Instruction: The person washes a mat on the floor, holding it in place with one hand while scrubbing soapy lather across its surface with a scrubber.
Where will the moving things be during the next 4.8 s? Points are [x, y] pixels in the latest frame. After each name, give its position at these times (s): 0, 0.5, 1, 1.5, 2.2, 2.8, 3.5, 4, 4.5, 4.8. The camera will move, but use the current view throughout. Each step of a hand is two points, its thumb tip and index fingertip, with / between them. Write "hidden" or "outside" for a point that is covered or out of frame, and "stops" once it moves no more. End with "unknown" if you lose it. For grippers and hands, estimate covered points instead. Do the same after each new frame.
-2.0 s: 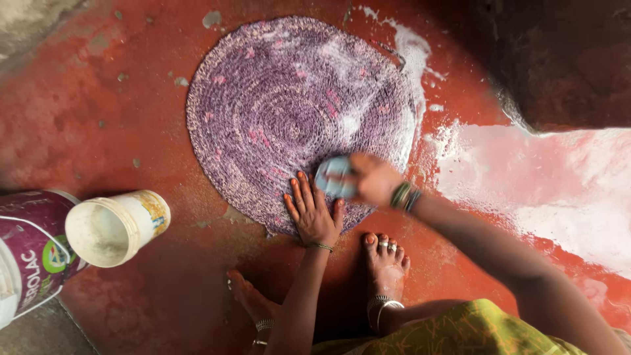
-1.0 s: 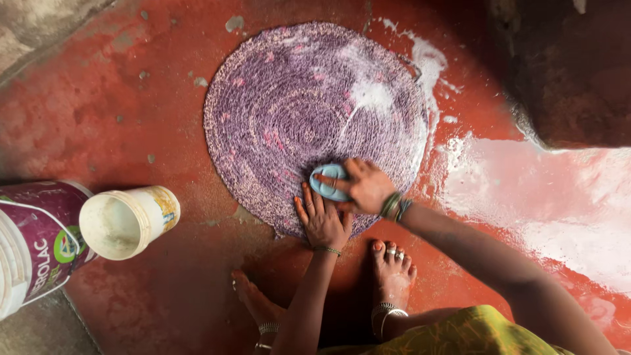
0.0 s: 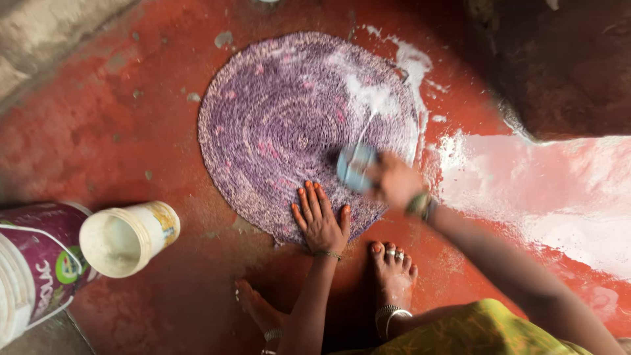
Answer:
light blue oval scrub brush: [358, 167] [383, 143] [405, 120] [419, 105] [361, 178] [350, 205] [350, 157] [343, 164] [347, 185] [395, 92]
right hand: [368, 193]/[353, 158] [381, 162]/[379, 129] [405, 145]/[403, 108] [409, 134]/[410, 97] [376, 205]/[371, 173] [364, 229]/[341, 201] [356, 180]/[344, 147] [355, 191]/[332, 159] [361, 212]/[343, 184] [392, 121]/[393, 80]

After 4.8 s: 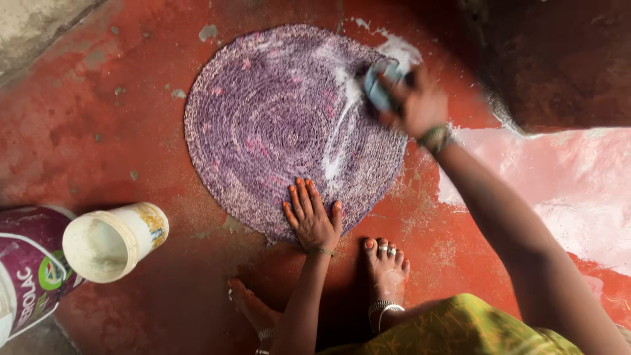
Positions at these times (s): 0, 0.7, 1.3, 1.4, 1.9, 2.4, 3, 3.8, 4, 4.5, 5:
light blue oval scrub brush: [385, 85] [357, 186] [353, 200] [362, 165] [337, 177] [325, 181] [346, 178] [398, 99] [351, 198] [349, 176] [345, 150]
right hand: [383, 114]/[383, 72] [371, 206]/[351, 180] [372, 218]/[351, 188] [377, 190]/[361, 158] [349, 201]/[327, 175] [342, 195]/[319, 168] [357, 204]/[338, 173] [395, 125]/[397, 86] [363, 225]/[350, 196] [363, 199]/[356, 168] [353, 176]/[340, 141]

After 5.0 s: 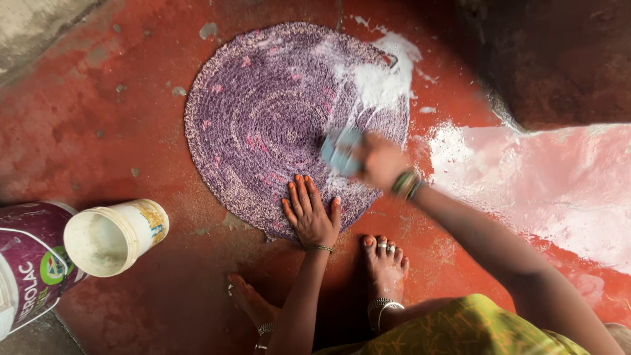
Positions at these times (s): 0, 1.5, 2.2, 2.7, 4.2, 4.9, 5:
light blue oval scrub brush: [343, 151] [396, 76] [394, 148] [381, 185] [349, 89] [379, 123] [354, 179]
left hand: [335, 199]/[305, 178] [335, 198]/[304, 177] [261, 135]/[230, 120] [320, 176]/[290, 153] [338, 201]/[299, 179] stops
right hand: [351, 177]/[338, 142] [384, 111]/[383, 66] [386, 172]/[388, 132] [376, 210]/[372, 170] [346, 119]/[348, 82] [379, 148]/[377, 109] [362, 204]/[348, 170]

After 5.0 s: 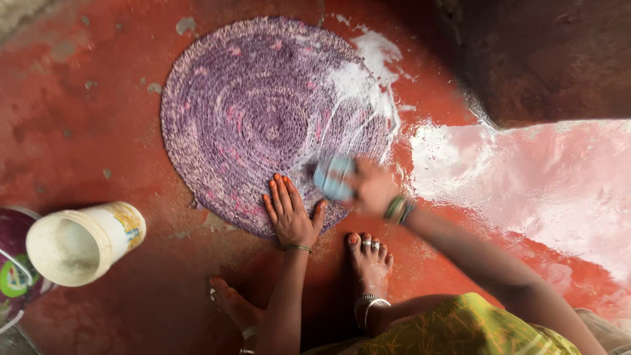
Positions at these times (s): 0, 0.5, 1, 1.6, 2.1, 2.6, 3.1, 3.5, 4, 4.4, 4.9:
round purple braided mat: [273, 129] [273, 130] [276, 132] [252, 125] [274, 132] [284, 132] [281, 139] [281, 135] [284, 132] [282, 133] [306, 96]
light blue oval scrub brush: [336, 177] [344, 158] [349, 131] [280, 161] [387, 77] [332, 180] [243, 132] [328, 153] [351, 183] [320, 172] [350, 168]
left hand: [322, 200]/[282, 178] [320, 198]/[282, 177] [324, 200]/[286, 178] [314, 212]/[271, 191] [317, 204]/[276, 181] [353, 191]/[317, 159] [263, 146]/[234, 116] [335, 173]/[342, 135] [349, 207]/[364, 165] [337, 180]/[311, 141] [345, 158]/[321, 133]
right hand: [345, 203]/[330, 169] [348, 185]/[338, 149] [353, 163]/[349, 122] [293, 178]/[280, 157] [371, 99]/[393, 60] [360, 189]/[361, 158] [362, 196]/[361, 166] [361, 196]/[360, 166] [363, 197]/[363, 167] [365, 198]/[365, 169] [337, 201]/[342, 156]

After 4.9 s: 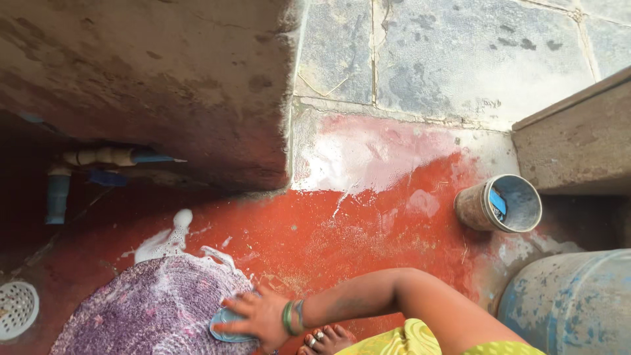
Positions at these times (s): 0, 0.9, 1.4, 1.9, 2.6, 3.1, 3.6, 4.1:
round purple braided mat: [153, 320] outside outside stops
light blue oval scrub brush: [233, 324] outside [251, 317] [203, 249] [235, 348] [210, 351] [207, 352] [220, 312]
left hand: [230, 315]/[198, 320] [149, 354]/outside outside outside outside outside stops
right hand: outside/[216, 327] outside [278, 338]/[235, 328] [232, 269]/[196, 266] [251, 334]/[218, 342] [235, 341]/[196, 340] [231, 352]/outside [248, 320]/[213, 313]

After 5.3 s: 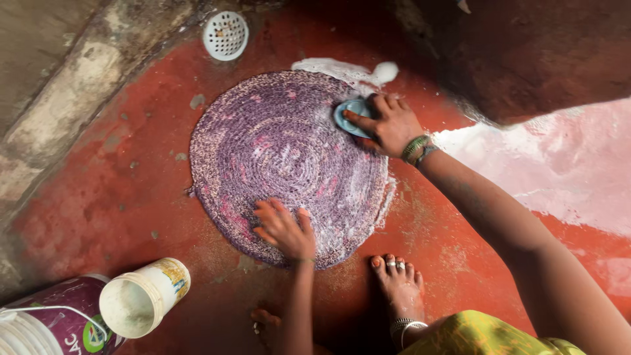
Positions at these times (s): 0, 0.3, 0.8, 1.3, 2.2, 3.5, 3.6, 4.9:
light blue oval scrub brush: [356, 117] [380, 144] [391, 212] [375, 114] [367, 208] [406, 107] [400, 114] [288, 168]
left hand: [300, 206]/[267, 196] [252, 179]/[223, 175] [283, 177]/[259, 162] [347, 229]/[318, 204] [345, 228]/[314, 205] [344, 225]/[312, 204] [344, 226]/[312, 205] [309, 192]/[298, 153]
right hand: [361, 141]/[346, 111] [378, 168]/[368, 135] [384, 237]/[379, 203] [376, 152]/[365, 119] [387, 220]/[359, 202] [391, 140]/[397, 101] [388, 149]/[397, 108] [378, 221]/[369, 195]

